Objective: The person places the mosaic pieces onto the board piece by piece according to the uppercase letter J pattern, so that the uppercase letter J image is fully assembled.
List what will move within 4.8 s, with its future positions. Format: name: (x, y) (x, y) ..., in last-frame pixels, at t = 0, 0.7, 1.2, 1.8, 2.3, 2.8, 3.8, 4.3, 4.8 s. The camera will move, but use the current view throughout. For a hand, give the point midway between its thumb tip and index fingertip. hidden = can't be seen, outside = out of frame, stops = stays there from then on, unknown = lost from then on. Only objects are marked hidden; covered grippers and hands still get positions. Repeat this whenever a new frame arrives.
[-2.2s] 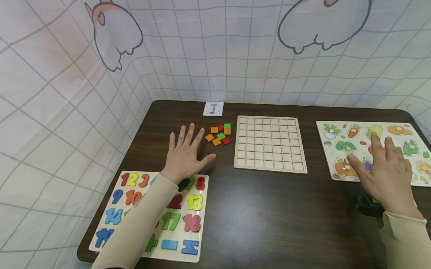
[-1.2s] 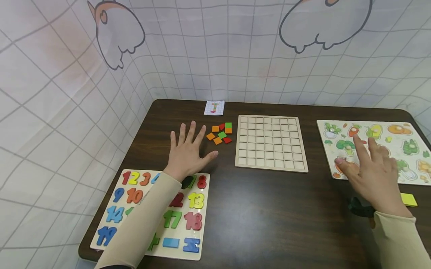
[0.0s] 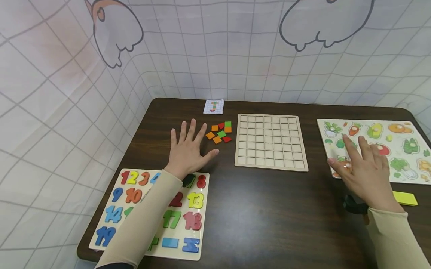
orange square tile: (210, 135) (210, 135) (210, 135) (210, 135) (210, 135) (211, 135) (212, 133) (236, 126) (262, 125)
right hand: (332, 147) (332, 146) (322, 145) (298, 145) (298, 145) (299, 146) (291, 154) stops

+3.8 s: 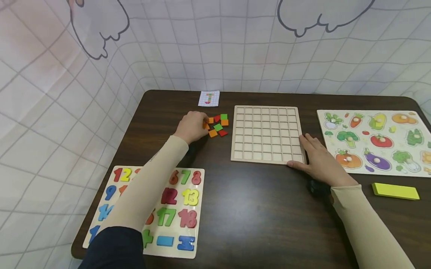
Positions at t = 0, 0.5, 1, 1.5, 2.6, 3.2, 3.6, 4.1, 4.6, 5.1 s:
orange square tile: (207, 127) (232, 120) (259, 118) stops
orange square tile: (211, 120) hidden hidden hidden (211, 120) (210, 121) (218, 118) (254, 118) (275, 119) (275, 118)
left hand: (208, 126) (232, 121) (258, 118) (258, 117) (211, 120) (210, 122) (219, 120) (252, 119) (273, 118) (270, 117)

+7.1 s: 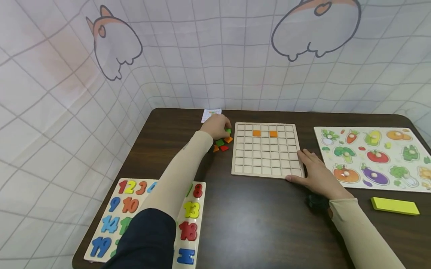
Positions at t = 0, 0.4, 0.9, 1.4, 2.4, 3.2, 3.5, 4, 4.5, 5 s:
green square tile: (228, 132) (244, 131) (267, 133) stops
orange square tile: (228, 139) hidden hidden hidden (230, 139) (228, 140) (230, 138) (256, 140) (266, 140) (266, 140)
left hand: (229, 132) (245, 132) (265, 133) (265, 133) (233, 139) (228, 140) (230, 138) (255, 140) (266, 140) (261, 139)

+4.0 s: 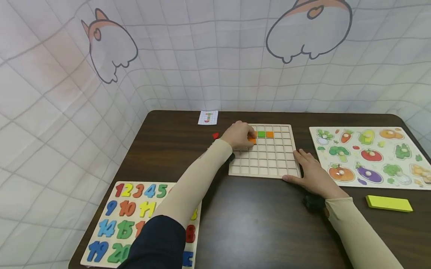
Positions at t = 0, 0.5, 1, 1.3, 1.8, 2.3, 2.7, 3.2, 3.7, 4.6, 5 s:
orange square tile: (253, 140) (262, 141) stops
green square tile: (216, 143) (216, 143) (216, 143) (216, 143) (217, 143) (217, 143) (218, 142) (230, 141) (255, 144) (263, 147) (262, 146)
left hand: (252, 141) (262, 140) (257, 139) (243, 138) (224, 141) (217, 143) (217, 143) (230, 142) (253, 144) (261, 147) (252, 144)

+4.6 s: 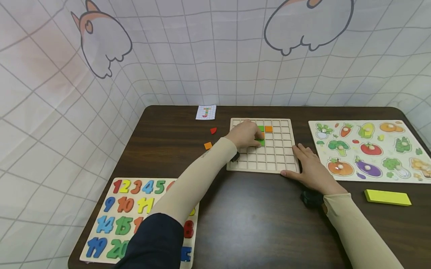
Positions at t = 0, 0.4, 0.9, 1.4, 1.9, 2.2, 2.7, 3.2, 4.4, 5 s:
orange square tile: (208, 146) (208, 145) (208, 144) (207, 143) (206, 143) (210, 143) (223, 140) (246, 142) (261, 149) (261, 149)
left hand: (260, 143) (251, 139) (226, 142) (211, 143) (207, 142) (210, 142) (223, 141) (245, 143) (247, 144) (222, 143)

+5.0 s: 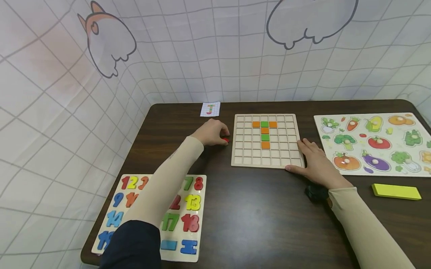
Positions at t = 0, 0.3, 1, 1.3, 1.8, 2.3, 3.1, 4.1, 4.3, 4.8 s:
red quarter-circle tile: (226, 139) (221, 139) (217, 137) (219, 137) (234, 140) (259, 150) (266, 151) stops
left hand: (227, 139) (220, 138) (217, 137) (219, 138) (234, 141) (257, 150) (263, 151) (220, 126) stops

